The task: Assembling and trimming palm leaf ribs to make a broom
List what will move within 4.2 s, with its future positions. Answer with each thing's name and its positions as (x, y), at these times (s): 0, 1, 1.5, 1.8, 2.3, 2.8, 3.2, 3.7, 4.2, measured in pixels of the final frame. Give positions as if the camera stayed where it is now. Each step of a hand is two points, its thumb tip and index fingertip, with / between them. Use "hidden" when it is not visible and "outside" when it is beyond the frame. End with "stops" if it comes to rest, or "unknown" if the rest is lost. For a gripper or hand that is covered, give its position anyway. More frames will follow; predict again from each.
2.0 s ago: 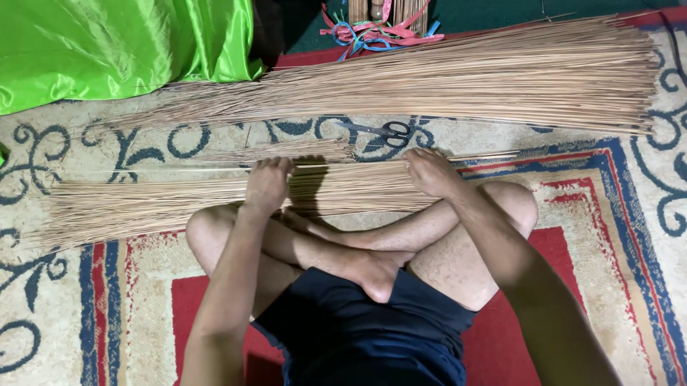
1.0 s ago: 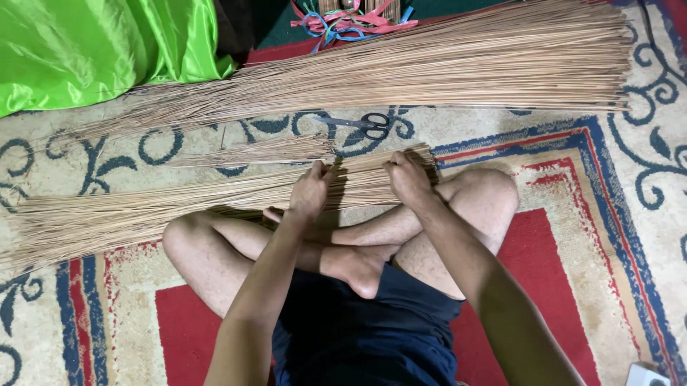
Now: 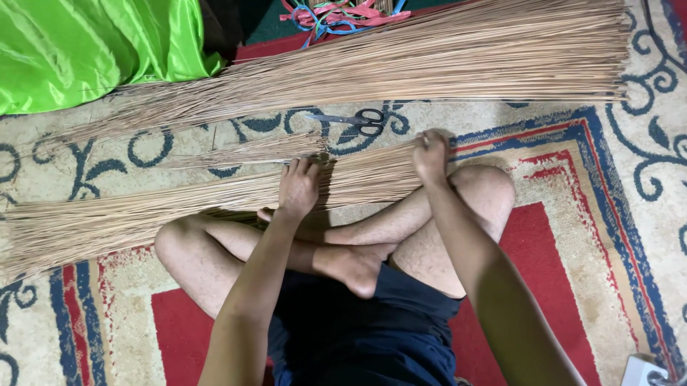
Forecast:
pair of long palm ribs: hidden hidden hidden hidden hidden (288, 106) (303, 142) (323, 152) (292, 163)
left hand: (320, 177)/(316, 172) (216, 140)/(214, 141) (259, 150)/(259, 148) (259, 121)/(258, 117) (262, 109)/(264, 108) (257, 116)/(260, 110) (266, 153)/(262, 154) (312, 158)/(313, 157) (300, 169)/(298, 166)
right hand: (417, 136)/(418, 137) (310, 146)/(312, 132) (324, 118)/(325, 111) (318, 113)/(316, 105) (312, 117)/(312, 106) (306, 113)/(306, 99) (344, 139)/(343, 135) (339, 156)/(337, 153) (358, 158)/(357, 157)

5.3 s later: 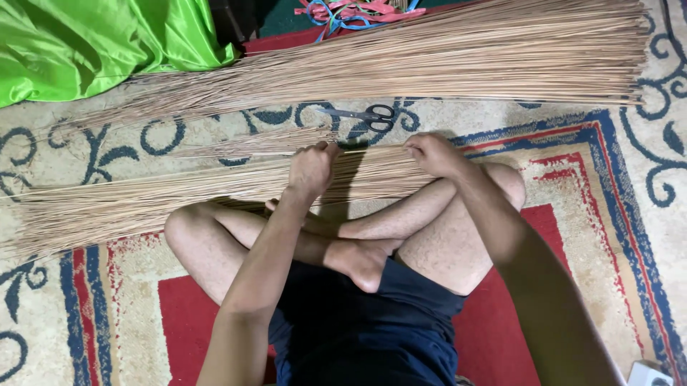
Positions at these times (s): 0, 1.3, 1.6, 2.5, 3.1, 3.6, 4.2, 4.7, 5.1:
pair of long palm ribs: (242, 165) (250, 163) (238, 162) (233, 165) (234, 170) (223, 180) (222, 167) (265, 161) (300, 163)
left hand: (331, 163)/(333, 161) (335, 150)/(335, 150) (326, 147)/(326, 146) (325, 149)/(321, 158) (312, 156)/(315, 166) (326, 163)/(325, 169) (315, 166)/(320, 167) (299, 168)/(306, 173) (311, 172)/(315, 172)
right hand: (408, 153)/(404, 152) (436, 137)/(436, 126) (431, 118)/(434, 110) (439, 124)/(444, 117) (439, 124)/(443, 118) (407, 129)/(410, 112) (367, 164)/(365, 166) (362, 161)/(356, 153) (352, 168)/(349, 167)

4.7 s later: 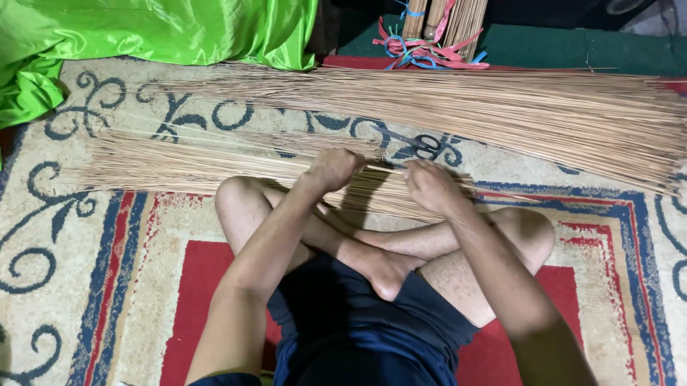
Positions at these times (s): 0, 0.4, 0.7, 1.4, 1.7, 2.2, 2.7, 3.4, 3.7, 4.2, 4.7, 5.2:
black-handled scissors: (413, 143) (413, 143) (413, 143) (413, 143) (413, 143) (413, 143) (413, 143) (413, 143) (413, 143) (416, 142) (420, 136) (394, 141)
pair of long palm ribs: (322, 157) (351, 167) (354, 166) (367, 178) (372, 181) (400, 176) (405, 183) (412, 189) (419, 193) (414, 185) (411, 194) (403, 205)
left hand: (351, 170)/(354, 177) (360, 176)/(363, 178) (337, 171)/(342, 172) (336, 178)/(343, 176) (356, 183)/(362, 185) (336, 170)/(336, 171) (338, 171)/(341, 171) (306, 158)/(308, 147) (310, 160)/(313, 153) (318, 156)/(322, 150) (327, 152)/(328, 142) (335, 155)/(331, 147)
right hand: (408, 178)/(403, 170) (397, 183)/(393, 182) (420, 183)/(416, 182) (414, 188)/(409, 190) (380, 185)/(378, 188) (418, 181)/(411, 181) (351, 174)/(349, 177) (357, 174)/(353, 178) (384, 145)/(385, 151) (429, 156)/(435, 148) (429, 157)/(433, 152) (394, 152)/(407, 149)

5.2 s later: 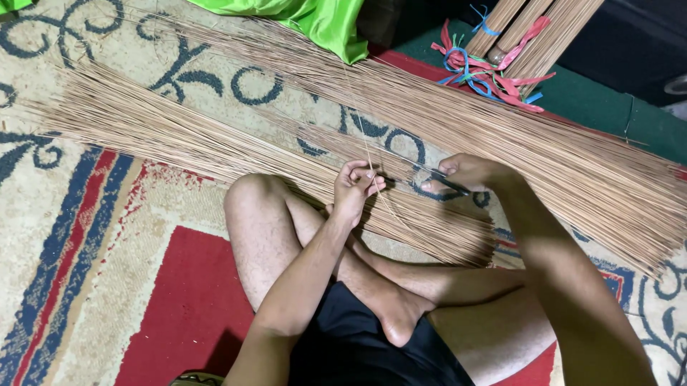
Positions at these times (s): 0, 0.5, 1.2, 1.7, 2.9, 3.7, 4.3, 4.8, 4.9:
black-handled scissors: (438, 176) (413, 164) (409, 165) (408, 164) (407, 165) (420, 161) (433, 163) (438, 167) (438, 167)
pair of long palm ribs: (432, 249) (425, 246) (423, 247) (423, 244) (423, 245) (443, 253) (463, 246) (493, 248) (493, 248)
left hand: (370, 172)/(366, 161) (373, 175)/(372, 165) (375, 175)/(375, 165) (374, 174)/(374, 164) (373, 174)/(373, 164) (358, 178)/(361, 170) (352, 175)/(354, 169) (322, 153)/(322, 146) (325, 150)/(314, 144)
right hand: (434, 188)/(447, 187) (411, 180)/(434, 175) (404, 180)/(431, 174) (403, 177)/(428, 174) (406, 176)/(431, 172) (433, 176)/(438, 170) (436, 175)/(438, 171) (429, 218)/(424, 219) (428, 211)/(423, 210)

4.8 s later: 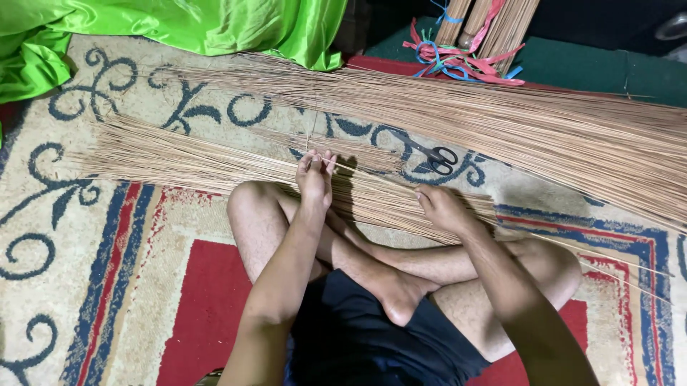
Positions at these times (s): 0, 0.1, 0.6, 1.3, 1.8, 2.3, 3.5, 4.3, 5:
pair of long palm ribs: (488, 220) (489, 219) (512, 225) (484, 207) (480, 218) (396, 190) (359, 179) hidden hidden
left hand: (315, 156)/(314, 150) (316, 152)/(306, 149) (385, 186)/(383, 182) (340, 172)/(341, 170) (388, 199)/(393, 193) (331, 183)/(338, 176) (338, 196)/(343, 186) (342, 194)/(347, 184) (313, 131)/(305, 135)
right hand: (419, 199)/(415, 201) (417, 192)/(414, 193) (395, 192)/(394, 193) (430, 198)/(426, 195) (403, 200)/(397, 196) (435, 204)/(430, 202) (430, 209)/(425, 199) (433, 208)/(431, 201) (372, 200)/(373, 193)

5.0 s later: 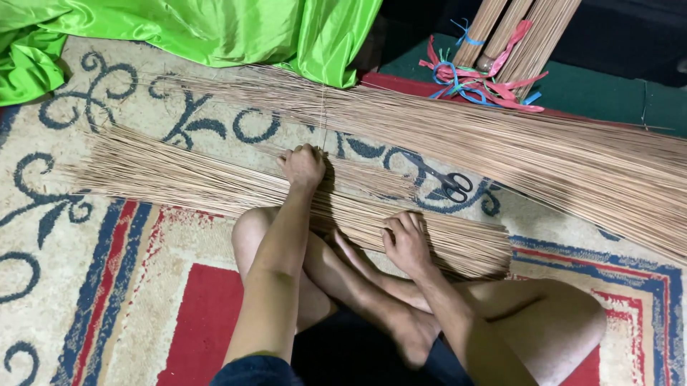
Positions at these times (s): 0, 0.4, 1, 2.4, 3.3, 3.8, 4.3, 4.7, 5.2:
single long palm rib: hidden hidden hidden hidden hidden hidden (416, 166) (409, 198) (412, 207)
left hand: (321, 152)/(312, 156) (323, 153)/(321, 155) (344, 183)/(346, 185) (338, 197)/(338, 193) (357, 178)/(351, 176) (365, 176)/(362, 174) (387, 180)/(387, 173) (387, 196)/(396, 191) (384, 213)/(388, 203)
right hand: (384, 232)/(386, 225) (380, 215)/(380, 206) (381, 182)/(380, 181) (377, 194)/(386, 182) (429, 171)/(432, 165) (428, 160)/(430, 158) (425, 173)/(426, 168) (421, 207)/(417, 200) (446, 224)/(443, 219)

